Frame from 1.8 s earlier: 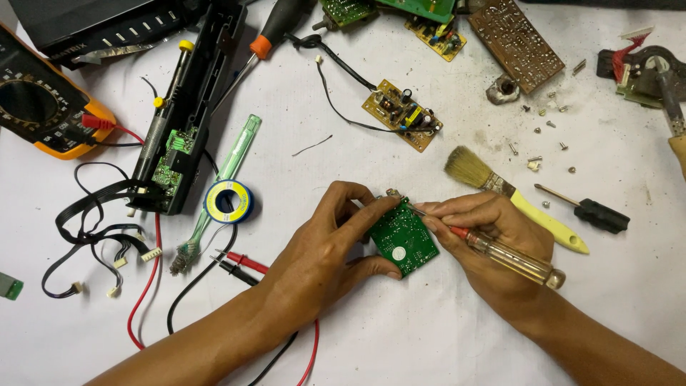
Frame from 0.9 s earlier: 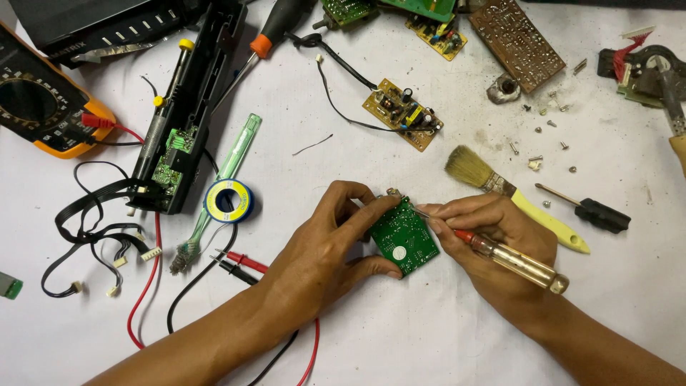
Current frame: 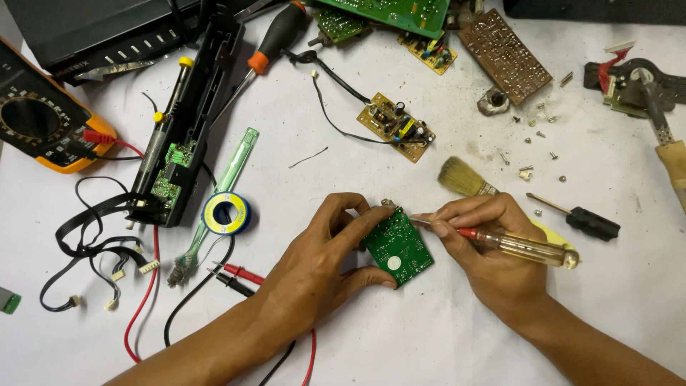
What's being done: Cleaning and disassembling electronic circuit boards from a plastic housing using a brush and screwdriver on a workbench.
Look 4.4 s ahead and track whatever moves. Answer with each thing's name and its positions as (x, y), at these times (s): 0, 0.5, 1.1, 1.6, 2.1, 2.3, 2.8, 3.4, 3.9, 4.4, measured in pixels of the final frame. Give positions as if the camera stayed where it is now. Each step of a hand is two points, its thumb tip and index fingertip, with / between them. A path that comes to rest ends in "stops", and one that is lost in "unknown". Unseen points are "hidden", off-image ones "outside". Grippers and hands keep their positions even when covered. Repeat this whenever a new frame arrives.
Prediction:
clear-handled screwdriver with red collar: (507, 243) (501, 244) (510, 257) (504, 267) (501, 275) (502, 270) (503, 269) (497, 276) (508, 266) (504, 267)
left hand: (396, 279)/(389, 208) (395, 278)/(390, 209) (377, 272)/(396, 230) (379, 271)/(392, 220) stops
right hand: (440, 227)/(459, 226) (436, 232)/(454, 228) (441, 238)/(461, 235) (439, 249)/(452, 247) (435, 253)/(453, 254) (437, 249)/(453, 249) (436, 248)/(455, 250) (433, 253)/(448, 253) (442, 246)/(461, 248) (436, 248)/(453, 248)

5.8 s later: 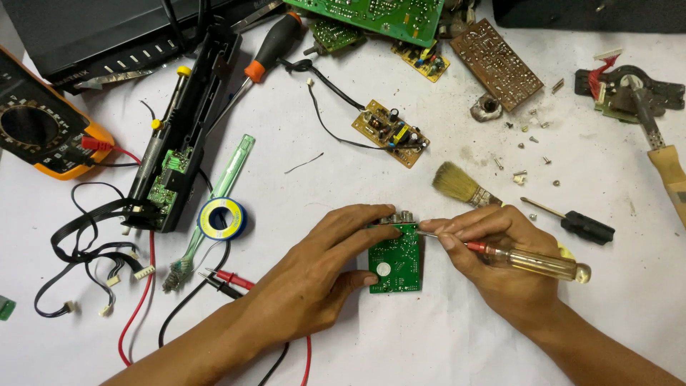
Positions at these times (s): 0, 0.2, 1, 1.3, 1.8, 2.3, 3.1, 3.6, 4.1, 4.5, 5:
clear-handled screwdriver with red collar: (513, 257) (505, 262) (505, 262) (505, 260) (503, 261) (504, 265) (503, 266) (504, 264) (513, 256) stops

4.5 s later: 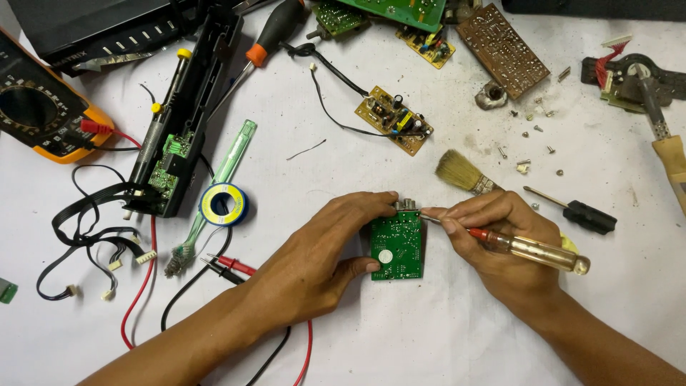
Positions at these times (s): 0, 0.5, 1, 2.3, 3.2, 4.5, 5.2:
clear-handled screwdriver with red collar: (513, 244) (513, 245) (510, 251) (513, 248) (513, 243) (513, 247) (507, 260)

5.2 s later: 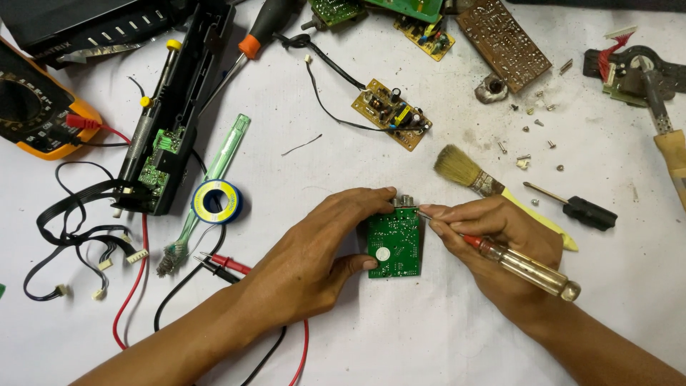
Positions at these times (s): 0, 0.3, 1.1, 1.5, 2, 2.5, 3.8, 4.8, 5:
small green circuit board with white sticker: (394, 242) (394, 243) (394, 242) (381, 237) (378, 234) (368, 232) stops
clear-handled screwdriver with red collar: (506, 258) (503, 261) (521, 240) (514, 237) (524, 256) (489, 287) (472, 299) (479, 295) (478, 299)
left hand: (376, 257)/(391, 209) (374, 258)/(393, 210) (396, 283)/(394, 210) (360, 268)/(394, 204) (382, 274)/(384, 198) (374, 253)/(383, 199) stops
right hand: (436, 233)/(452, 234) (431, 230)/(452, 238) (439, 232)/(462, 222) (444, 226)/(461, 212) (454, 238)/(465, 234) (425, 266)/(433, 261) (418, 260)/(421, 260) stops

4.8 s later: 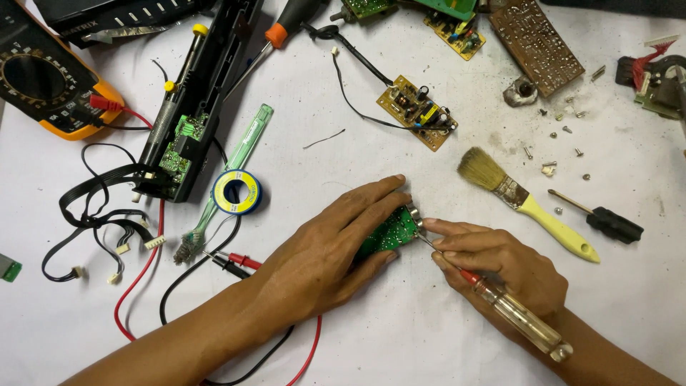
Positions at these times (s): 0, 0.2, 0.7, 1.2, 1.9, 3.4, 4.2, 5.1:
clear-handled screwdriver with red collar: (501, 301) (498, 305) (496, 302) (503, 293) (501, 292) (509, 307) (509, 295) (520, 299)
left hand: (394, 251)/(408, 197) (395, 252)/(408, 197) (395, 252)/(409, 196) (394, 253)/(407, 196) (394, 252)/(408, 197) (373, 263)/(399, 204) (374, 262)/(400, 204) (397, 261)/(404, 201)
right hand: (442, 264)/(447, 260) (441, 263)/(442, 262) (439, 264)/(446, 259) (447, 261)/(449, 250) (438, 258)/(447, 250) (436, 285)/(447, 284) (434, 284)/(441, 275) (450, 279)/(457, 272)

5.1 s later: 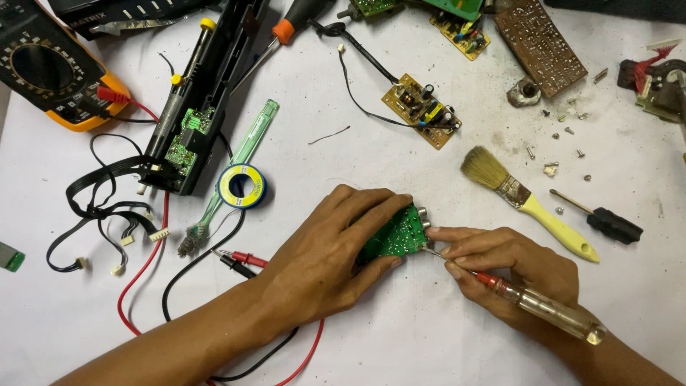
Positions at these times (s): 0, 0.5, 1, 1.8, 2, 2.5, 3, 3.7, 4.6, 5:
clear-handled screwdriver with red collar: (522, 297) (525, 292) (526, 284) (515, 302) (513, 302) (512, 304) (523, 278) stops
right hand: (453, 277)/(461, 270) (452, 272)/(457, 268) (453, 272)/(459, 267) (448, 275)/(451, 267) (445, 276)/(451, 268) (440, 272)/(449, 271) (445, 262)/(458, 259) stops

